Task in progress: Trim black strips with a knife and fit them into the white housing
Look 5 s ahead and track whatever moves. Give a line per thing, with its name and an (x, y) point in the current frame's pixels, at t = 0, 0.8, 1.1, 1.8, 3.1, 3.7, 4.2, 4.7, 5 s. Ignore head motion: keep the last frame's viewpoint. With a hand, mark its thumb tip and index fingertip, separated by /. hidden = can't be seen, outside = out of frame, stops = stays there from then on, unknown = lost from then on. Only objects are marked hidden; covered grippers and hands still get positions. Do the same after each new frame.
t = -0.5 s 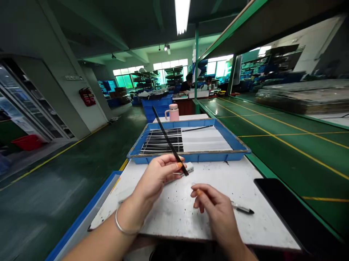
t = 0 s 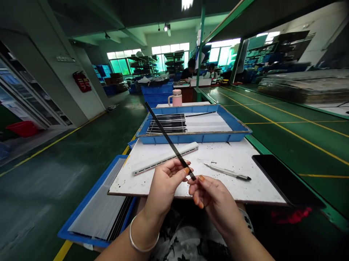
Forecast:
long thin black strip: (170, 141) (160, 165) (147, 169) (134, 232) (141, 216) (136, 213) (133, 220) (158, 230) (156, 242)
silver utility knife: (228, 173) (228, 173) (228, 173) (228, 173) (228, 173) (228, 173) (228, 173) (228, 173) (219, 171)
left hand: (192, 168)/(192, 164) (180, 184)/(182, 180) (177, 190)/(180, 187) (183, 218)/(188, 206) (184, 201)/(187, 196) (179, 197)/(181, 193) (175, 198)/(180, 197) (172, 197)/(178, 209) (173, 196)/(176, 208)
right hand: (199, 176)/(188, 183) (193, 193)/(184, 203) (191, 197)/(185, 209) (189, 208)/(186, 214) (200, 192)/(195, 191) (199, 192)/(195, 192) (200, 193)/(197, 192) (210, 171)/(213, 166) (213, 170)/(215, 168)

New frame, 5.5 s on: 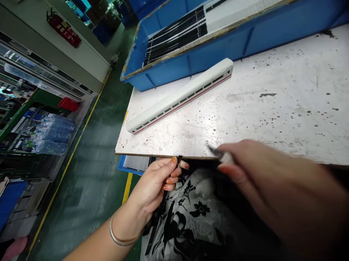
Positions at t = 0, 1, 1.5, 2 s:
long thin black strip: (170, 214) (167, 198) (162, 192) (167, 186)
silver utility knife: (225, 157) hidden hidden (182, 156)
left hand: (180, 157)/(186, 168) (182, 161)/(182, 171) (181, 160)/(172, 176) (182, 159)/(170, 175)

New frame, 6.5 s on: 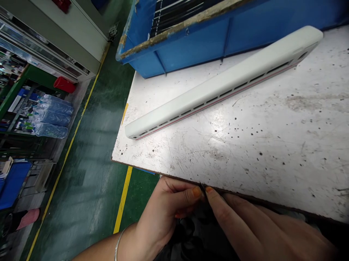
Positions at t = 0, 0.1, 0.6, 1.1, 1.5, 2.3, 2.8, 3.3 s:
long thin black strip: (202, 190) (202, 190) (202, 191) (197, 188) (163, 252) (202, 190) stops
left hand: (205, 190)/(195, 213) (205, 190)/(196, 213) (205, 191)/(197, 210) (198, 182)/(206, 204) (200, 184)/(206, 205) (205, 190)/(205, 210) (204, 192)/(199, 213) (203, 192)/(203, 210)

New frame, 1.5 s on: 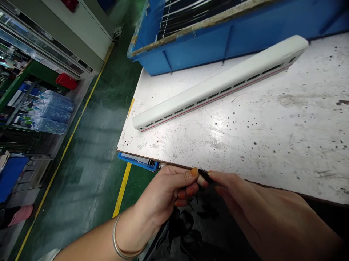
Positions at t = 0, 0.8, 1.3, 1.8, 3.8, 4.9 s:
long thin black strip: (166, 225) (202, 175) (201, 173) (202, 173) (161, 234) (211, 214)
silver utility knife: (209, 180) (207, 178) (206, 178) (206, 176) (208, 181) (253, 232)
left hand: (201, 169)/(205, 189) (204, 175)/(204, 192) (204, 177)/(199, 194) (203, 177)/(203, 191) (201, 174)/(205, 193) (212, 213)/outside
right hand: (224, 204)/(206, 174) (225, 207)/(203, 177) (223, 199)/(208, 176) (225, 211)/(209, 176) (228, 202)/(208, 186) (212, 214)/(216, 223)

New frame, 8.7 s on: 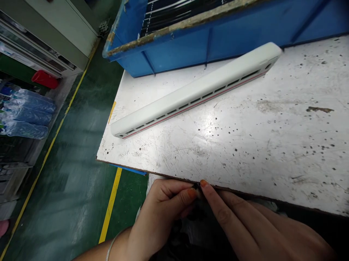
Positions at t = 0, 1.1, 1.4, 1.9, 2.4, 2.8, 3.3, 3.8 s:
left hand: (198, 189)/(191, 214) (198, 189)/(188, 215) (198, 188)/(187, 214) (198, 188)/(184, 215) (199, 188)/(183, 214) (199, 189)/(184, 214) (199, 189)/(184, 214) (192, 184)/(200, 209)

